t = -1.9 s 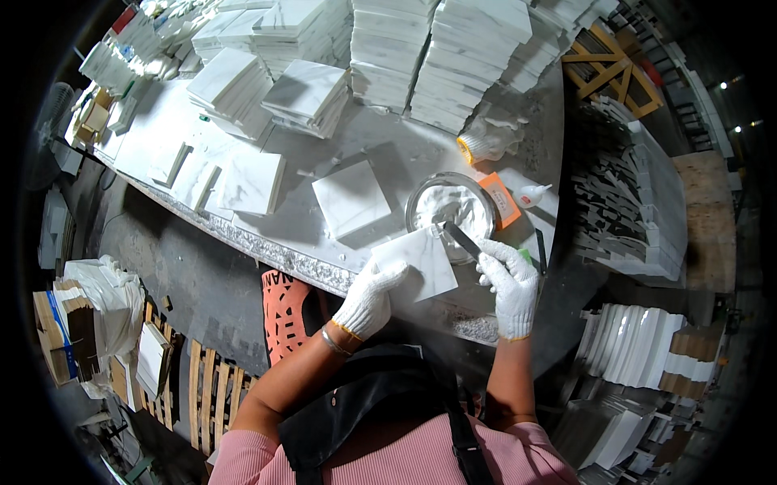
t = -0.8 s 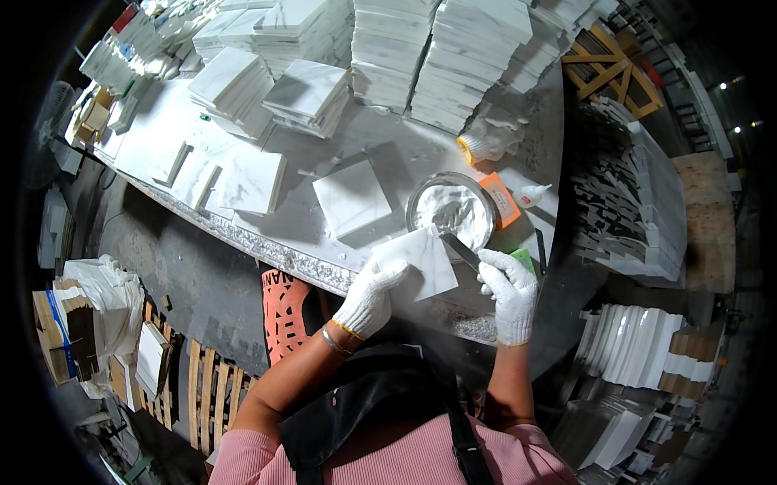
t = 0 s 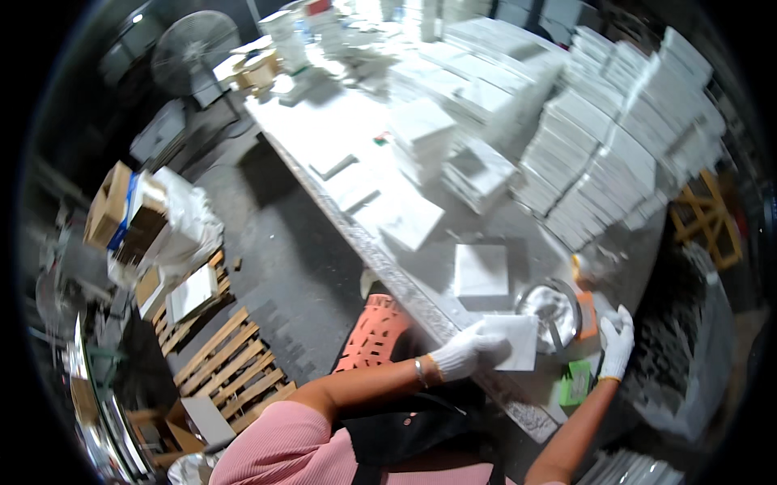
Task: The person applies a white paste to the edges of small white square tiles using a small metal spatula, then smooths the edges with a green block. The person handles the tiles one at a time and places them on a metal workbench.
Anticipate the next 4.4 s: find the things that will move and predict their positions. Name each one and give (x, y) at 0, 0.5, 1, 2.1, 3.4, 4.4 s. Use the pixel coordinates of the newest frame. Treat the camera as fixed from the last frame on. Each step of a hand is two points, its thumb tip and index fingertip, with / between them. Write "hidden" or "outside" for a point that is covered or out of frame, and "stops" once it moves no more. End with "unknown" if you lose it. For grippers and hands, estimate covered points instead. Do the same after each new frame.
small white glue bottle: (613, 319) (603, 349) (569, 353) (551, 345) (607, 337) (609, 313)
right hand: (605, 321)/(617, 308) (596, 348)/(606, 335) (562, 358)/(570, 344) (546, 353)/(554, 342) (599, 339)/(605, 333) (549, 349)/(561, 336)

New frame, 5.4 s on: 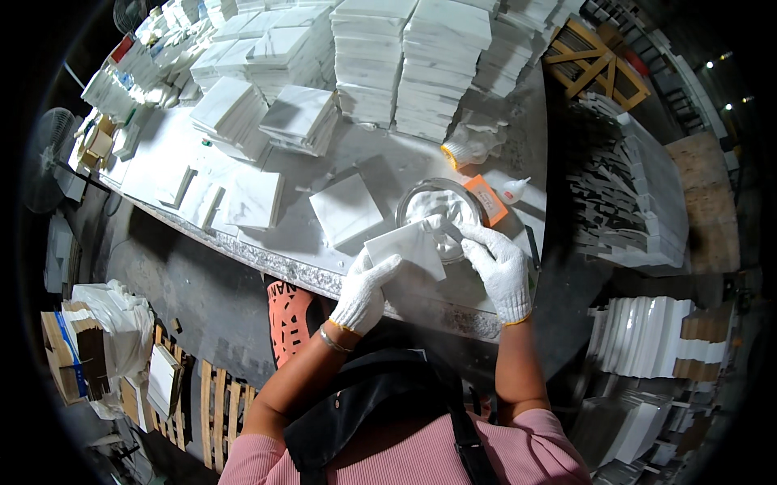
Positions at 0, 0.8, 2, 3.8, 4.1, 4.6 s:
white square marble tile: (407, 253) (418, 264) (493, 288) (507, 298) stops
small metal spatula blade: (452, 230) (493, 257) (544, 273) (531, 283) (526, 287) (533, 280)
left hand: (396, 259)/(397, 238) (412, 259)/(414, 238) (492, 284)/(497, 273) (482, 309)/(502, 279) stops
right hand: (468, 244)/(467, 230) (503, 274)/(508, 256) (548, 287)/(547, 281) (539, 294)/(540, 284) (530, 307)/(532, 298) (542, 290)/(539, 281)

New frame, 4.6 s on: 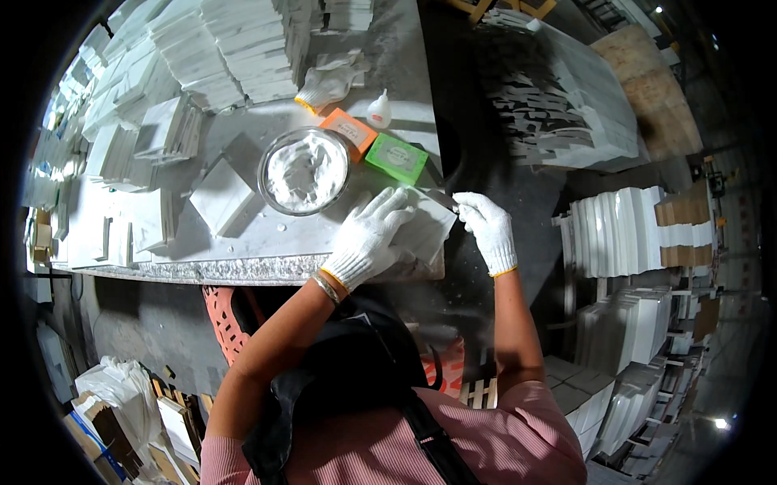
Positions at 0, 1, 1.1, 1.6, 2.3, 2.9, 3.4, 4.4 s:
white square marble tile: (424, 226) (424, 225) (439, 224) (425, 222) (420, 231) (430, 230) (435, 233) (438, 233)
small metal spatula blade: (444, 200) (463, 225) (459, 229) (458, 213) (325, 184) stops
green sanding block: (397, 158) (397, 158) (397, 158) (397, 158) (387, 154) (485, 220) (470, 210) (470, 227)
left hand: (403, 252)/(407, 211) (422, 254)/(413, 200) (452, 261)/(435, 199) (423, 252)/(421, 222) (421, 276)/(431, 241) (420, 266)/(425, 224) (429, 264)/(434, 208) (432, 264)/(433, 209)
right hand: (463, 208)/(457, 199) (472, 251)/(476, 228) (466, 263)/(476, 230) (469, 245)/(479, 214) (385, 171)/(393, 131) (489, 221)/(489, 206) (468, 213)/(478, 197) (470, 224)/(480, 205)

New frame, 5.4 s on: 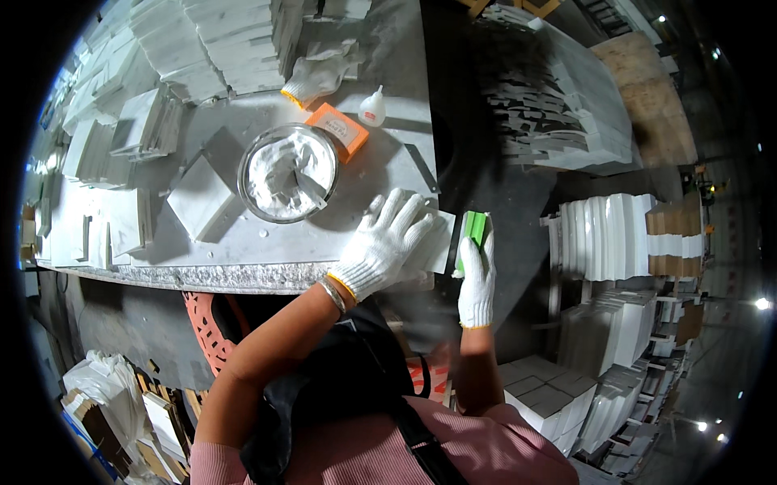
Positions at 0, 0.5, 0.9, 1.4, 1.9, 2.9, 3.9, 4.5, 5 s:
white square marble tile: (430, 241) (426, 240) (428, 240) (429, 240) (431, 240) (394, 249) (379, 264) (303, 234) (296, 223)
small metal spatula blade: (311, 187) (311, 187) (311, 187) (311, 187) (311, 187) (311, 187) (311, 187) (305, 183) (327, 176)
green sanding block: (471, 241) (458, 233) (461, 233) (470, 231) (462, 242) (306, 195) stops
right hand: (465, 237)/(479, 218) (451, 235)/(475, 211) (452, 235)/(474, 212) (465, 229)/(473, 210) (461, 233)/(477, 208) (404, 249)/(432, 198) (373, 263)/(382, 248) (322, 189)/(337, 170) (347, 175)/(357, 167)

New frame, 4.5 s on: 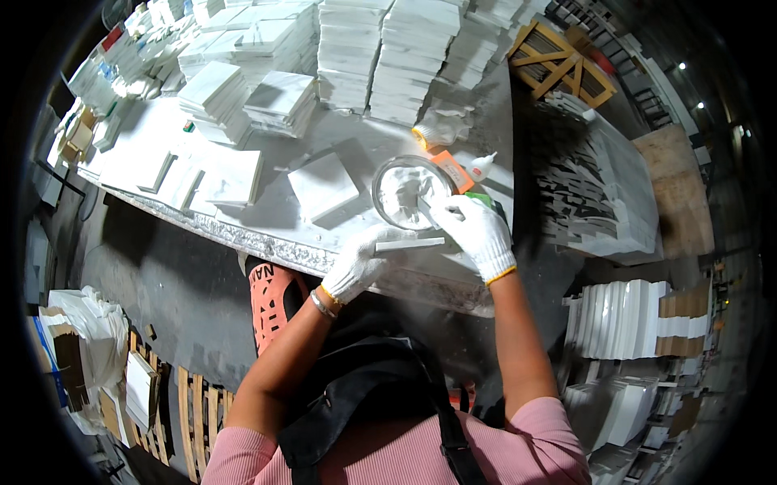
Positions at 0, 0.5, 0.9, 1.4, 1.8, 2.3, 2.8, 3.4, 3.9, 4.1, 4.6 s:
white square marble tile: (409, 246) (404, 236) (407, 239) (402, 239) (399, 237) (401, 237) (406, 241) (403, 240) (409, 240) (402, 238) (393, 235)
small metal spatula blade: (426, 206) (443, 207) (413, 229) (410, 244) (401, 243) (414, 237) (416, 224) (389, 233) (430, 225) (409, 227) (400, 226)
right hand: (437, 215)/(447, 205) (456, 211)/(462, 207) (447, 233)/(431, 213) (461, 242)/(426, 228) (452, 238)/(420, 222) (446, 244)/(430, 227) (442, 247)/(435, 224) (416, 258)/(411, 232) (443, 254)/(443, 231) (427, 252)/(427, 228) (419, 256)/(423, 224)

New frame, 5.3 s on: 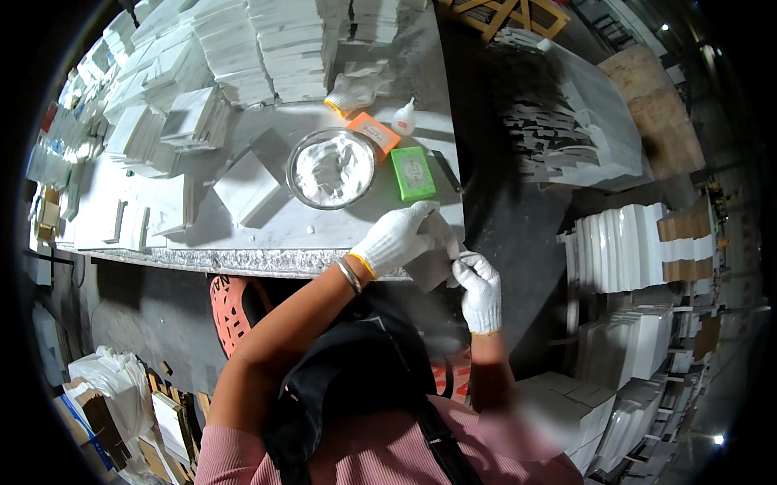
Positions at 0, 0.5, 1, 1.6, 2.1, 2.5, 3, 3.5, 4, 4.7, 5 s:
white square marble tile: (431, 255) (442, 235) (443, 236) (440, 239) (442, 238) (445, 237) (440, 236) (439, 230) stops
small metal spatula blade: (453, 249) (473, 243) (454, 233) (455, 243) (462, 241) (467, 242) (454, 239) (489, 252) (483, 248) (455, 232) (450, 224)
left hand: (437, 244)/(432, 211) (431, 270)/(435, 215) (427, 266)/(433, 214) (427, 264)/(434, 213) (429, 264)/(434, 212) (429, 264)/(432, 203) (428, 263)/(432, 202) (425, 260)/(426, 200) (431, 275)/(437, 232) (416, 268)/(416, 244) (411, 264)/(414, 242)
right hand: (455, 265)/(453, 261) (482, 255)/(475, 256) (477, 244)/(468, 231) (476, 257)/(470, 242) (473, 262)/(472, 242) (473, 260)/(473, 241) (463, 261)/(461, 244) (493, 273)/(500, 252) (481, 276)/(492, 251) (473, 243)/(466, 241) (465, 237)/(458, 235)

